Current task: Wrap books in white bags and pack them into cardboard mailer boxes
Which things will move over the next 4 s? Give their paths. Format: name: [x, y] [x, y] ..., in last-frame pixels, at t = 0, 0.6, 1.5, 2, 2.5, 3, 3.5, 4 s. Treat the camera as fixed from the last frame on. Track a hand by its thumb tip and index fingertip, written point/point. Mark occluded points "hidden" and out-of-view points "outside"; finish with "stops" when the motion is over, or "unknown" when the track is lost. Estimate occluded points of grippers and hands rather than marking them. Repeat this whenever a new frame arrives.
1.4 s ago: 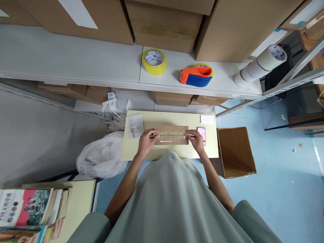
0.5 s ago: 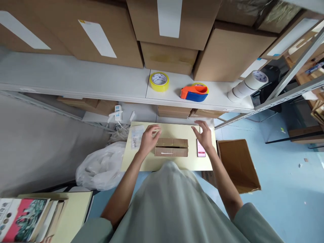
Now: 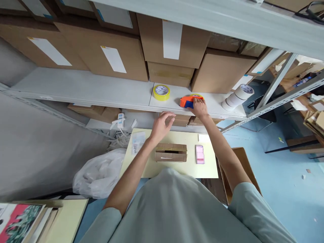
orange and blue tape dispenser: [191, 102] [182, 136] [174, 151] [169, 160] [179, 154] [158, 148] [156, 150] [161, 153]
left hand: [173, 118]/[176, 116] [159, 143]/[159, 135] [155, 154]/[157, 152] [156, 156]/[157, 159] [147, 152]/[149, 155] [153, 149]/[157, 153] [155, 155]/[156, 151] [162, 157]/[163, 150]
right hand: [186, 106]/[192, 100] [177, 146]/[183, 138] [171, 161]/[175, 150] [165, 165]/[175, 159] [171, 156]/[187, 157] [150, 150]/[167, 151] [146, 151]/[165, 154] [153, 155]/[169, 155]

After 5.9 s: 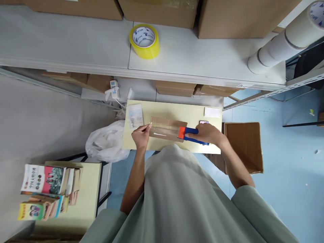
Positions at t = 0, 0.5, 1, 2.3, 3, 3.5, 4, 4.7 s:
small cardboard mailer box: [168, 129] [166, 130] [167, 131] [155, 141] [162, 131] [164, 129] [167, 117] [168, 127]
orange and blue tape dispenser: [192, 135] [198, 136] [192, 136] [183, 57] stops
left hand: [150, 125]/[150, 126] [149, 126]/[149, 126] [149, 127]/[151, 126] [154, 96]/[159, 89] [160, 132]/[149, 127] [153, 126]/[150, 127] [150, 127]/[151, 127] [155, 126]/[155, 117]
right hand: [185, 136]/[198, 139] [193, 137]/[202, 140] [189, 138]/[197, 138] [185, 67]/[189, 52] [170, 135]/[179, 135] [176, 129]/[181, 133] [183, 127]/[183, 126] [184, 123]/[185, 121]

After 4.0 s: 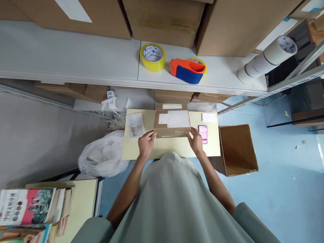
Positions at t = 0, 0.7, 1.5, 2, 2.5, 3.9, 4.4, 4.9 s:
small cardboard mailer box: [172, 122] [172, 132] [172, 131] stops
book wrapped in white bag: [136, 125] [136, 125] [136, 125] [136, 125] [136, 124] [145, 113] [179, 129] [175, 132]
left hand: [155, 133]/[156, 133] [158, 133]/[157, 124] [155, 132]/[154, 132] [155, 132]/[153, 134] [137, 128]/[133, 129] [139, 122]/[133, 126] [172, 128]/[174, 128] [170, 133]/[172, 132]
right hand: [187, 131]/[186, 130] [187, 128]/[186, 126] [186, 133]/[188, 135] [189, 133]/[188, 139] [195, 133]/[197, 134] [191, 132]/[190, 134] stops

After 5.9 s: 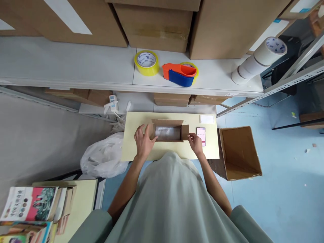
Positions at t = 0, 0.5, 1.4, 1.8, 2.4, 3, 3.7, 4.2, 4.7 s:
small cardboard mailer box: [169, 131] [168, 131] [169, 132] [170, 136] stops
orange and blue tape dispenser: [180, 74] [180, 74] [180, 74] [180, 74] [180, 74] [180, 74] [179, 72] [167, 115] [160, 143]
left hand: [156, 135]/[150, 124] [160, 144]/[156, 128] [156, 134]/[157, 128] [157, 139]/[158, 133] [165, 137]/[159, 134] [149, 130]/[149, 126] [142, 111]/[142, 100] [134, 132]/[136, 122] [137, 146]/[141, 141]
right hand: [188, 134]/[187, 136] [172, 143]/[174, 137] [181, 136]/[183, 127] [182, 138]/[182, 134] [174, 136]/[181, 134] [181, 130]/[183, 129] [176, 81]/[183, 72] [164, 125]/[170, 114] [161, 154]/[161, 145]

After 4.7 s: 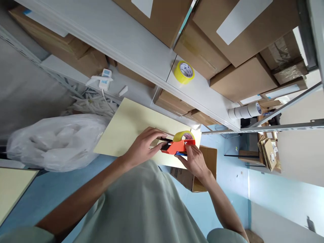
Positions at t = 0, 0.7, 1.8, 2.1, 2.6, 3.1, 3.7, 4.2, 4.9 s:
orange and blue tape dispenser: [179, 145] [168, 159] [170, 138] [168, 137] [166, 140] [168, 141] [186, 146] stops
left hand: [165, 141]/[168, 138] [157, 151]/[155, 154] [150, 134]/[150, 136] [151, 135]/[152, 137] [150, 140]/[149, 134] [157, 141]/[159, 134] [154, 143]/[157, 135] [153, 143]/[156, 134] unknown
right hand: [176, 155]/[179, 147] [163, 163]/[176, 161] [163, 138]/[179, 142] [162, 137]/[177, 141] [160, 141]/[176, 144] [162, 142]/[178, 145] [180, 147]/[190, 149] [178, 147]/[183, 145] [183, 147]/[185, 146]

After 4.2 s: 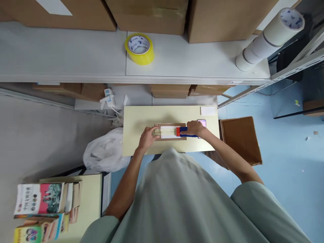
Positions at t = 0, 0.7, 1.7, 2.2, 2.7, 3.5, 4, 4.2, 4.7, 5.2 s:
small cardboard mailer box: [170, 132] hidden [172, 132] [172, 131] [173, 131] [169, 137] [155, 135] stops
orange and blue tape dispenser: [186, 132] [189, 131] [205, 132] [196, 133] hidden hidden [177, 138] [178, 138] [186, 145] [187, 144]
right hand: [180, 134]/[187, 130] [186, 133]/[191, 130] [201, 134]/[209, 135] [194, 134]/[198, 133] unknown

